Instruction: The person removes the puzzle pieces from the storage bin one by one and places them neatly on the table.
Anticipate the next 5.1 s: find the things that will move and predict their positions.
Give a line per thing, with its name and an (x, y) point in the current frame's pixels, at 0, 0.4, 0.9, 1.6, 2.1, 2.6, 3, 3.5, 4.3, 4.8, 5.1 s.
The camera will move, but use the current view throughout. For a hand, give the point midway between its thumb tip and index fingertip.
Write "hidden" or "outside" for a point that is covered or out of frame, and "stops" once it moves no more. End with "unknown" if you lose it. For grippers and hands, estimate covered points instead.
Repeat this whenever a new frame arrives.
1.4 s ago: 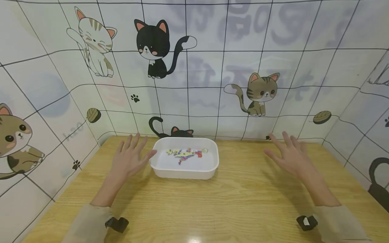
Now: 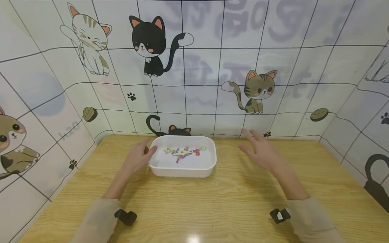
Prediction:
white plastic storage bin: (182, 157) (183, 157) (192, 159) (198, 160) (202, 159) stops
small pink puzzle piece: hidden hidden hidden hidden hidden hidden hidden hidden (232, 136) (241, 146) (242, 151)
left hand: (155, 142) (156, 146) (164, 148) (169, 150) (172, 150) stops
right hand: (244, 137) (238, 138) (224, 142) (203, 154) (200, 159) (201, 162) (201, 163) (205, 153) (234, 139) (244, 148) (246, 152)

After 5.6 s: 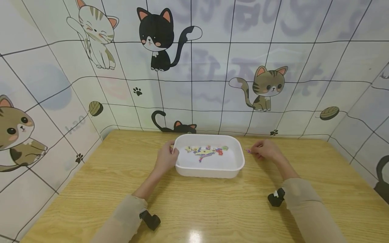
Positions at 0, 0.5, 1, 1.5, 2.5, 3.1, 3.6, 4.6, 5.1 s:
long yellow and blue puzzle piece: (205, 153) (205, 153) (205, 153) (205, 153) (205, 153) (205, 147) (221, 139) (262, 147) (262, 152)
right hand: (255, 151) (253, 140) (233, 139) (216, 146) (215, 155) (214, 147) (232, 139) (276, 145) (275, 151)

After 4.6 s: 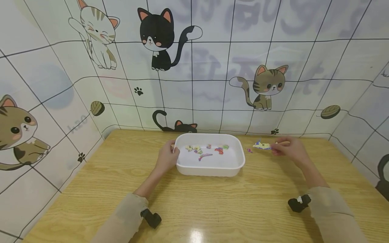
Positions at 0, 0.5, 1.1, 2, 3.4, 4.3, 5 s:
curved purple puzzle piece: (205, 155) (205, 155) (205, 155) (205, 155) (203, 157) (207, 143) (246, 135)
right hand: (277, 144) (276, 150) (277, 149) (244, 136) (210, 156) (215, 145) (254, 140)

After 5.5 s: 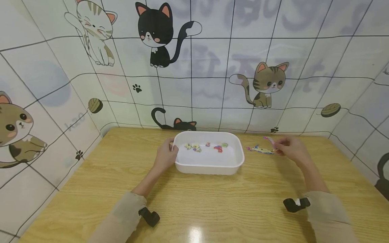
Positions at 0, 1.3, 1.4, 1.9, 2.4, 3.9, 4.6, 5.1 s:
curved purple puzzle piece: (270, 140) (280, 149) stops
red and purple puzzle piece: (218, 148) (218, 148) (218, 148) (218, 148) (218, 148) (214, 152) (212, 148) (222, 140)
right hand: (278, 145) (286, 149) (283, 147) (259, 138) (231, 140) (218, 153) (217, 147) (227, 141)

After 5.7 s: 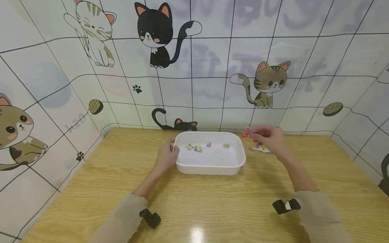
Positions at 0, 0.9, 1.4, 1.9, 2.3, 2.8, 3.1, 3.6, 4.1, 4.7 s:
red and purple puzzle piece: (247, 133) (285, 138) (288, 146) (291, 154) stops
right hand: (254, 134) (292, 138) unknown

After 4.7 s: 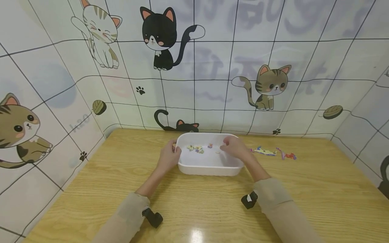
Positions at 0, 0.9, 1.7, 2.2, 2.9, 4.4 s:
right hand: (225, 145) (224, 152) (221, 155) (223, 147) (246, 141) unknown

